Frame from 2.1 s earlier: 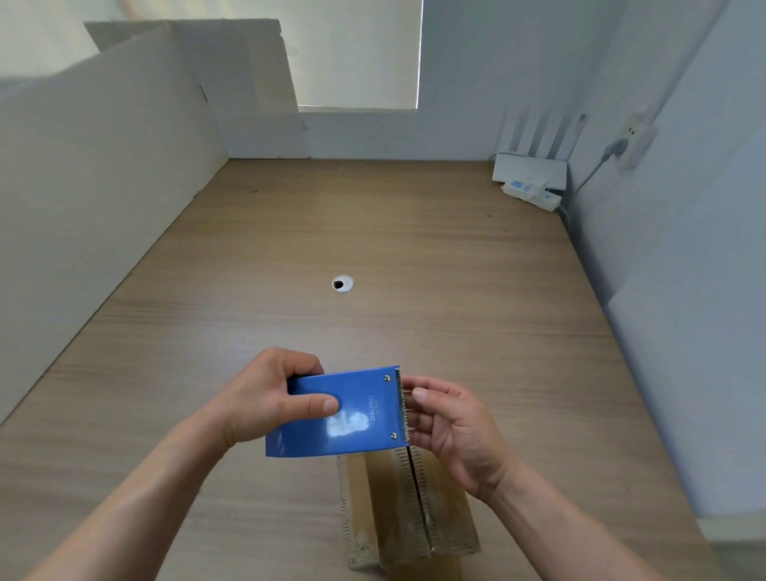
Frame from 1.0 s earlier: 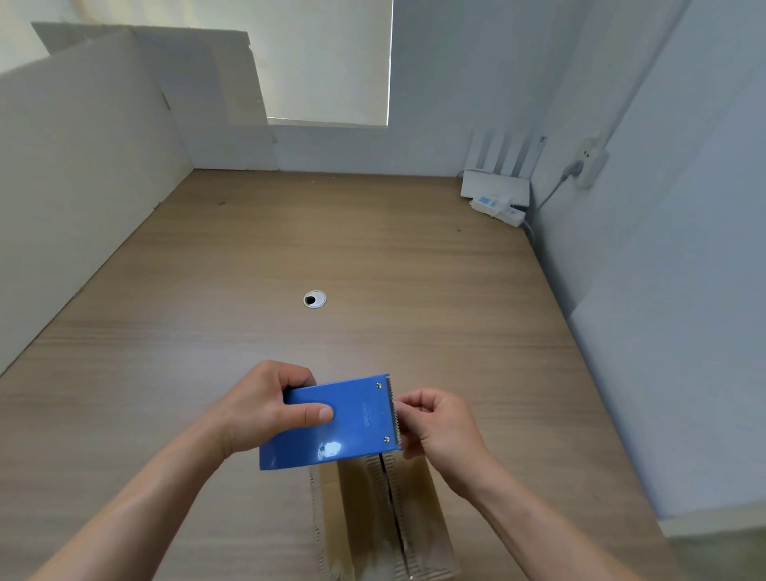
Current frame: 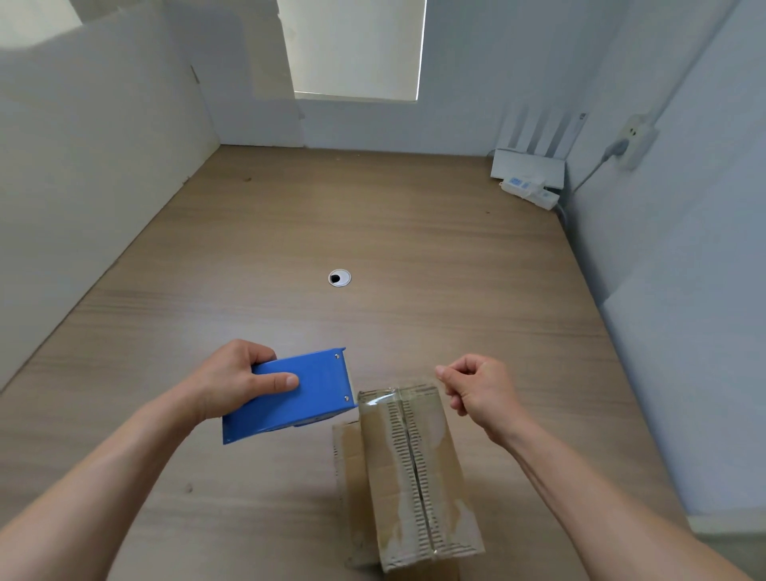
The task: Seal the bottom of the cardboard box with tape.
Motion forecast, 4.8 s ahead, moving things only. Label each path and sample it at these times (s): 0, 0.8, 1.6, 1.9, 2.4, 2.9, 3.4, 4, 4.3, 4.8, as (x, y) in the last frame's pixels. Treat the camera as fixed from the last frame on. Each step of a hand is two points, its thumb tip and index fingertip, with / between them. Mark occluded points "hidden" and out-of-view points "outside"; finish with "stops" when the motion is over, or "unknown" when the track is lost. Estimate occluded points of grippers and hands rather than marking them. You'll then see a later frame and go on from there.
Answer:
blue tape dispenser: (291, 395) (296, 405) (268, 424) (274, 428) (285, 427) (240, 446) (234, 456) stops
narrow brown cardboard box: (412, 477) (412, 477) (393, 499) (388, 505) (390, 511) (366, 518) (383, 519) (411, 502) (408, 496) (405, 499)
left hand: (298, 382)/(260, 387) (305, 391)/(271, 398) (276, 410)/(241, 417) (294, 409)/(254, 418) (289, 414)/(261, 418) (242, 483)/(222, 457) (367, 425)/(370, 418) (387, 418)/(382, 413) (394, 407)/(388, 421) (390, 395)/(386, 412)
right hand: (436, 370)/(447, 381) (434, 387)/(439, 394) (386, 436)/(377, 393) (384, 435)/(378, 391) (376, 438)/(379, 391) (382, 436)/(385, 392) (384, 441)/(388, 396) (413, 420)/(411, 412) (409, 405)/(413, 428) (415, 402)/(408, 413)

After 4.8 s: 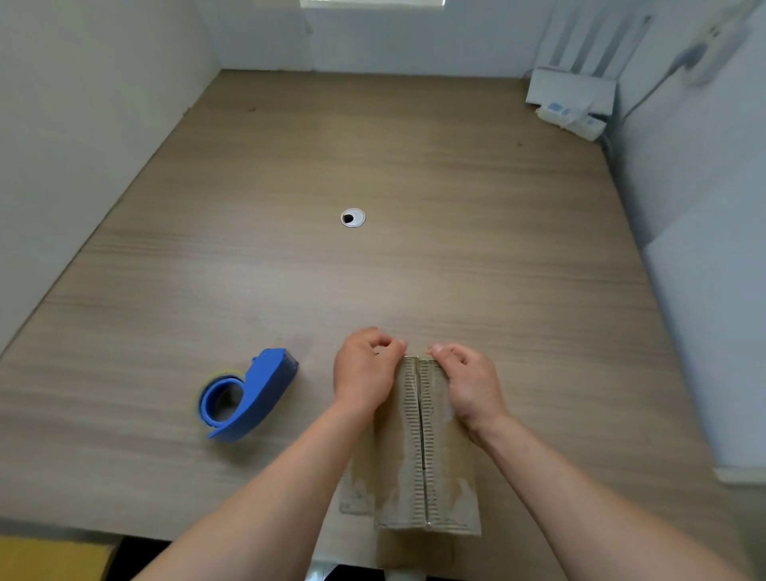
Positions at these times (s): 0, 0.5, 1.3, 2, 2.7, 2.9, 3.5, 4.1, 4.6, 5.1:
blue tape dispenser: (247, 395) (247, 395) (247, 395) (247, 395) (247, 395) (247, 395) (256, 384) (255, 378) (327, 320) (298, 307)
narrow brown cardboard box: (423, 446) (414, 433) (442, 377) (434, 395) (435, 402) (439, 399) (422, 409) stops
left hand: (406, 339)/(402, 356) (402, 381)/(356, 343) (414, 333)/(395, 300) (432, 367)/(391, 319) (451, 456)/(392, 356) (433, 422)/(391, 357) (264, 408)/(237, 384) (254, 397)/(242, 381) (297, 357)/(296, 330) (262, 330)/(269, 307)
right hand: (433, 347)/(426, 358) (458, 342)/(450, 372) (501, 414)/(514, 427) (440, 369)/(485, 312) (475, 343)/(501, 325) (468, 408)/(469, 378) (421, 425)/(455, 373) (410, 378)/(424, 330) (398, 314)/(399, 269) (466, 291)/(467, 298)

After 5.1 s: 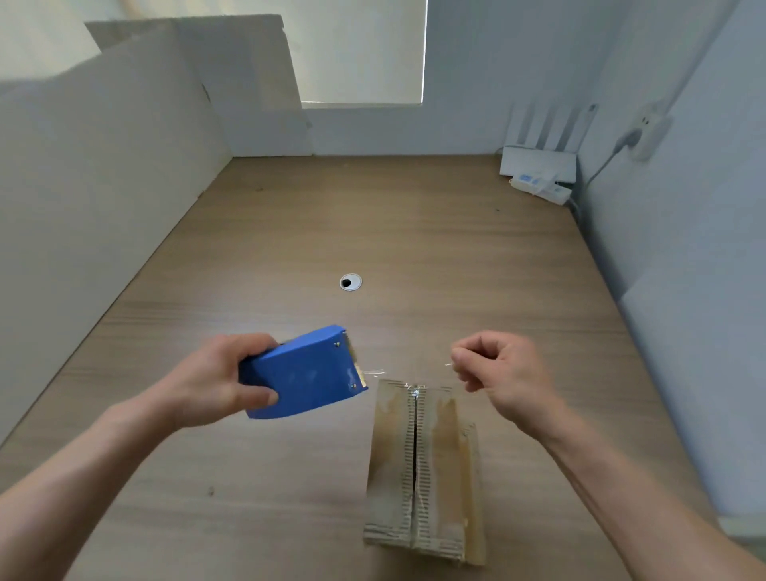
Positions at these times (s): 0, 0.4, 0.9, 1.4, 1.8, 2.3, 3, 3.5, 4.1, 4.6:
blue tape dispenser: (303, 374) (324, 369) (325, 377) (332, 386) (308, 395) (314, 395) (288, 445) (282, 454) stops
left hand: (271, 397)/(277, 375) (327, 362)/(308, 365) (333, 369)/(310, 374) (337, 375)/(317, 382) (309, 390)/(290, 393) (324, 384)/(303, 383) (285, 492)/(274, 474) (397, 407)/(368, 390) (419, 398)/(412, 395) (396, 378)/(406, 382)
right hand: (451, 352)/(452, 359) (460, 382)/(459, 387) (453, 386)/(451, 397) (419, 396)/(442, 351) (409, 429)/(429, 380) (406, 429)/(426, 381) (407, 430)/(426, 381) (418, 426)/(441, 378) (424, 396)/(420, 394) (434, 392)/(420, 381)

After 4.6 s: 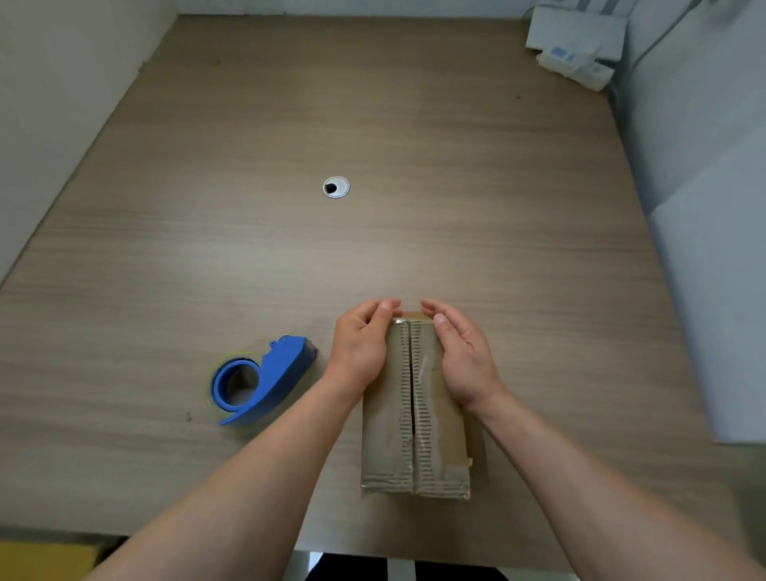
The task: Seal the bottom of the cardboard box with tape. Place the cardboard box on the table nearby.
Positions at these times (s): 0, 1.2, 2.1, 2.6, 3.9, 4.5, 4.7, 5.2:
narrow brown cardboard box: (414, 407) (412, 414) (458, 414) (492, 469) (439, 510) (454, 517) (448, 515) outside
left hand: (389, 302)/(401, 307) (426, 444)/(370, 333) (342, 378)/(391, 388) (507, 544)/(422, 450) outside/(371, 530) (402, 579)/(371, 511) outside/(374, 523) outside
right hand: (433, 319)/(418, 306) (444, 400)/(443, 367) (590, 385)/(498, 400) (528, 501)/(540, 458) (476, 353)/(485, 382) outside/(502, 494) outside/(493, 486) outside

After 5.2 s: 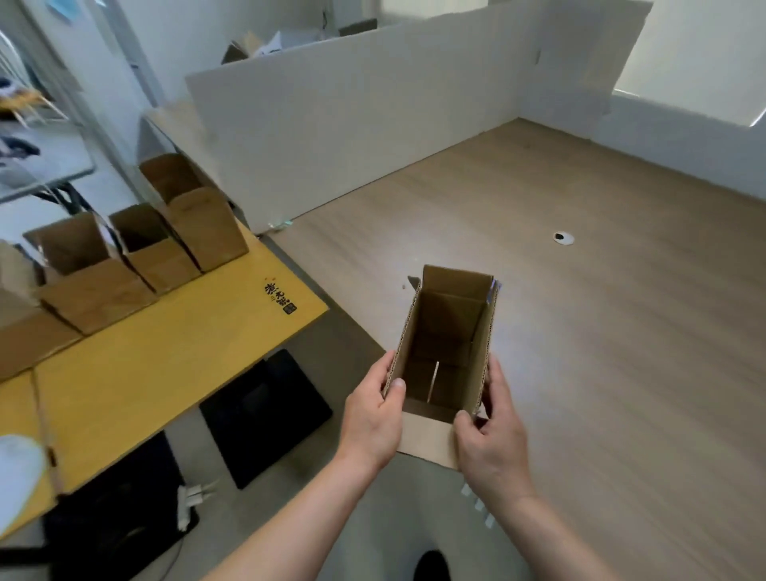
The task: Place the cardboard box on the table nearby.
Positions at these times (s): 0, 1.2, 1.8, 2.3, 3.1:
narrow brown cardboard box: (444, 359) outside outside outside outside
left hand: (396, 376)/(392, 345) outside outside outside outside
right hand: (462, 414)/(483, 352) outside outside outside outside

